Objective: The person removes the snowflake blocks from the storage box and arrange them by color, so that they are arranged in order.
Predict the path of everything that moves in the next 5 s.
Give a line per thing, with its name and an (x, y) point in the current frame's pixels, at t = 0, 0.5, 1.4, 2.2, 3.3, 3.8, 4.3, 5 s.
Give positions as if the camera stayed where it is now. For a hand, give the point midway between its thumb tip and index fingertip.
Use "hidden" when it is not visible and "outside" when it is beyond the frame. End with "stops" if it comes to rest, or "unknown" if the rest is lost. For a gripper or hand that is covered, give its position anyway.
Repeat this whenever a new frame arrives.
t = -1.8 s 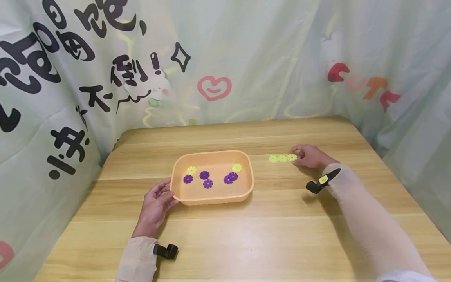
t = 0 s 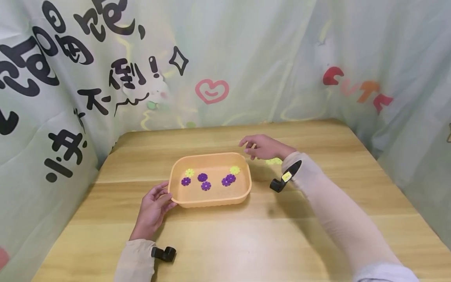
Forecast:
yellow snowflake block: (235, 170) (235, 170) hidden (212, 176) (212, 180) (215, 180) (218, 172) (226, 160)
right hand: (245, 150) (227, 157) (209, 173) (217, 177) (216, 182) (220, 181) (220, 176) (228, 164)

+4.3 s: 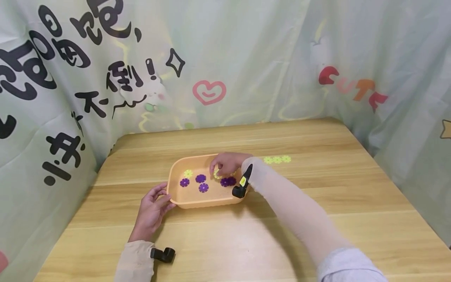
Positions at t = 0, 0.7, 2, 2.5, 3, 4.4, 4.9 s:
yellow snowflake block: (216, 172) (224, 161) (262, 148) (276, 149) (286, 152) (295, 156) (295, 157)
right hand: (218, 176) (226, 164) (264, 149) (280, 150) (291, 153) (299, 157) (299, 158)

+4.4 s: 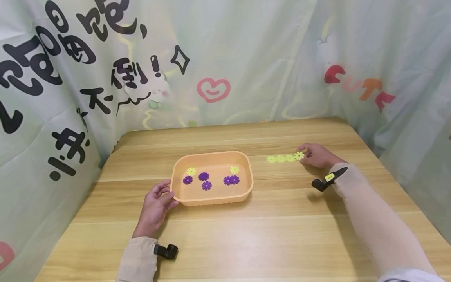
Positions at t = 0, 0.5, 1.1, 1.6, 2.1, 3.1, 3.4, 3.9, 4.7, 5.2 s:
yellow snowflake block: (235, 169) (235, 169) (235, 169) (235, 169) (235, 169) (235, 169) (235, 169) (228, 172) (217, 175) (217, 175)
right hand: (303, 157) (303, 158) (300, 155) (285, 150) (269, 147) (237, 153) (227, 158) (221, 167) (220, 173) (221, 178)

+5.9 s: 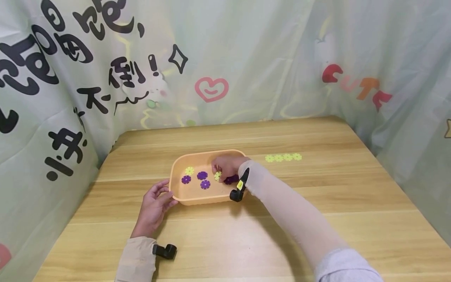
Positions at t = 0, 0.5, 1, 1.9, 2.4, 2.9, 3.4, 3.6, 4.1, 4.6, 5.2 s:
yellow snowflake block: (218, 176) (218, 169) (223, 162) (245, 153) (263, 149) (279, 151) (295, 151) (300, 152) (307, 153) stops
right hand: (221, 179) (221, 172) (223, 165) (247, 152) (265, 150) (284, 151) (300, 151) (305, 152) (312, 153) stops

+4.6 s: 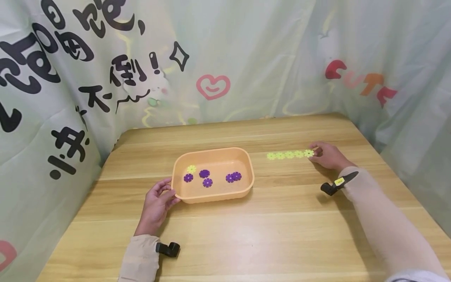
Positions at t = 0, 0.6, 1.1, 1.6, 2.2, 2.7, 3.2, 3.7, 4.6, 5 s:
yellow snowflake block: (192, 169) (192, 169) (192, 169) (192, 169) (192, 169) (192, 169) (192, 169) (194, 170) (198, 173) (198, 178)
right hand: (314, 154) (313, 154) (303, 146) (279, 140) (240, 145) (214, 160) (196, 166) (195, 171) (201, 175) (202, 180)

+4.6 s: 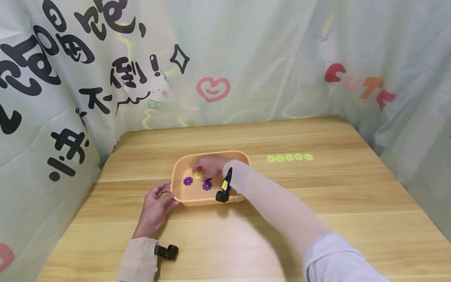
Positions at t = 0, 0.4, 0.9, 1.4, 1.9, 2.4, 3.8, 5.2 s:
yellow snowflake block: (197, 175) (197, 180) (199, 179) (205, 169) (219, 157) (242, 145) (297, 145) (318, 155)
right hand: (200, 177) (201, 182) (201, 181) (207, 172) (221, 160) (245, 147) (300, 146) (321, 156)

